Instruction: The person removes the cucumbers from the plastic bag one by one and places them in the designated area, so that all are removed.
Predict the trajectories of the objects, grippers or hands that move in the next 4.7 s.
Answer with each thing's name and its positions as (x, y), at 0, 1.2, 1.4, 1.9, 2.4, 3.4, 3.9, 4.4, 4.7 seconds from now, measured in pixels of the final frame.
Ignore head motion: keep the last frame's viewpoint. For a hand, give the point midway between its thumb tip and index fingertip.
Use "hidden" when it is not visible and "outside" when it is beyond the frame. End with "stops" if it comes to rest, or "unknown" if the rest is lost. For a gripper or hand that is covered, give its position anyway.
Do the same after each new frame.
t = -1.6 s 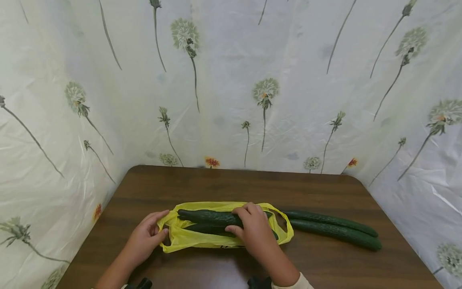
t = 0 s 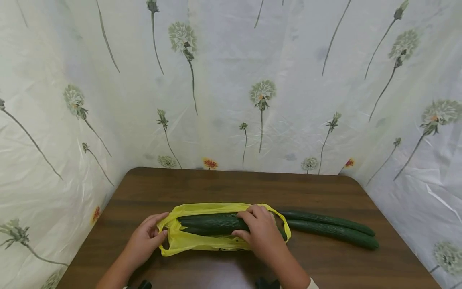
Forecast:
long green cucumber: (232, 224) (266, 228) (272, 228) (285, 225) (295, 227) (314, 229) (321, 231) (327, 234) (331, 237)
right hand: (243, 224) (272, 228) (277, 226) (288, 224) (299, 225) (312, 226) (319, 229) (324, 231) (328, 233)

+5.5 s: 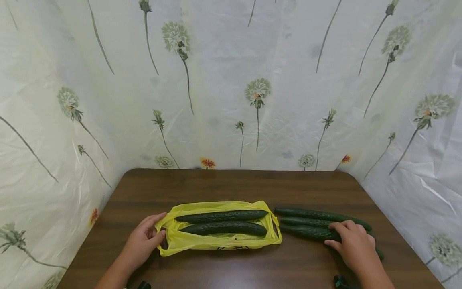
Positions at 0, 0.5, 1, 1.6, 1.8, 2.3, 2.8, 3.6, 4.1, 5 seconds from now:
right hand: (331, 233) (329, 233) (328, 229) (325, 226) (323, 224) (297, 221) (271, 219) (249, 220) (241, 224) (231, 226)

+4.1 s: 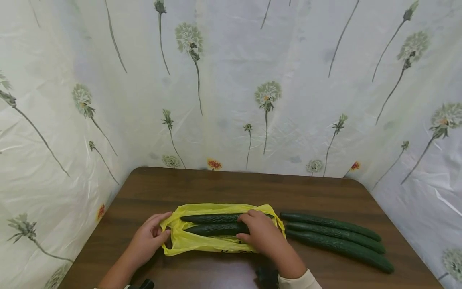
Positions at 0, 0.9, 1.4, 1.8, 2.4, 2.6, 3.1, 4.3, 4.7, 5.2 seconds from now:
curved green cucumber: (228, 229) (227, 230) (226, 231) (226, 231) (228, 231) (228, 231) (228, 226) (225, 217) stops
right hand: (245, 227) (235, 229) (233, 231) (234, 231) (235, 231) (235, 230) (236, 225) (236, 216) stops

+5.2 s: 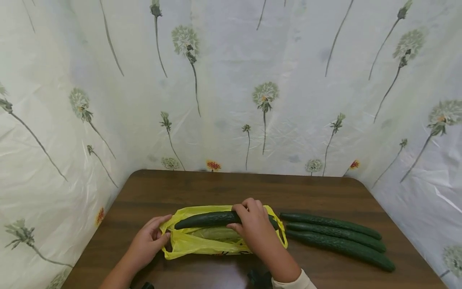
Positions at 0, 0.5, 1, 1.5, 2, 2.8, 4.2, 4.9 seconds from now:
curved green cucumber: (227, 218) (237, 221) (256, 225) (268, 226) (279, 229) (302, 237) (335, 249) (338, 250)
right hand: (238, 218) (248, 223) (265, 225) (277, 226) (288, 229) (307, 237) (335, 246) (338, 246)

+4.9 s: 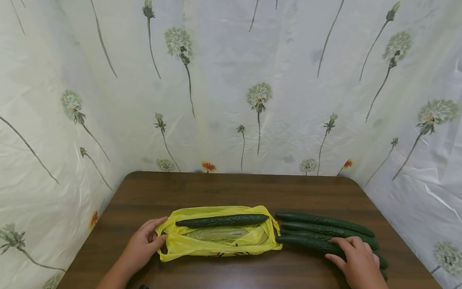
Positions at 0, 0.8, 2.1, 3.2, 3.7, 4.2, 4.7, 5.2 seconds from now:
right hand: (332, 245) (332, 247) (332, 244) (297, 229) (275, 225) (257, 222) (246, 221) (242, 219)

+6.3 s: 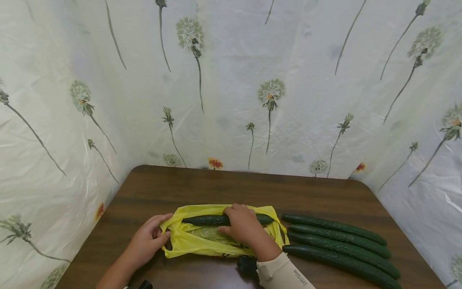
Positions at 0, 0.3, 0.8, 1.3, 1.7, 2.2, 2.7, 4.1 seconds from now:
straight green cucumber: (227, 220) (228, 220) (228, 220) (227, 221) (226, 217) (228, 217) (226, 217) (216, 209)
right hand: (229, 220) (228, 220) (229, 221) (229, 220) (229, 218) (230, 217) (230, 218) (224, 210)

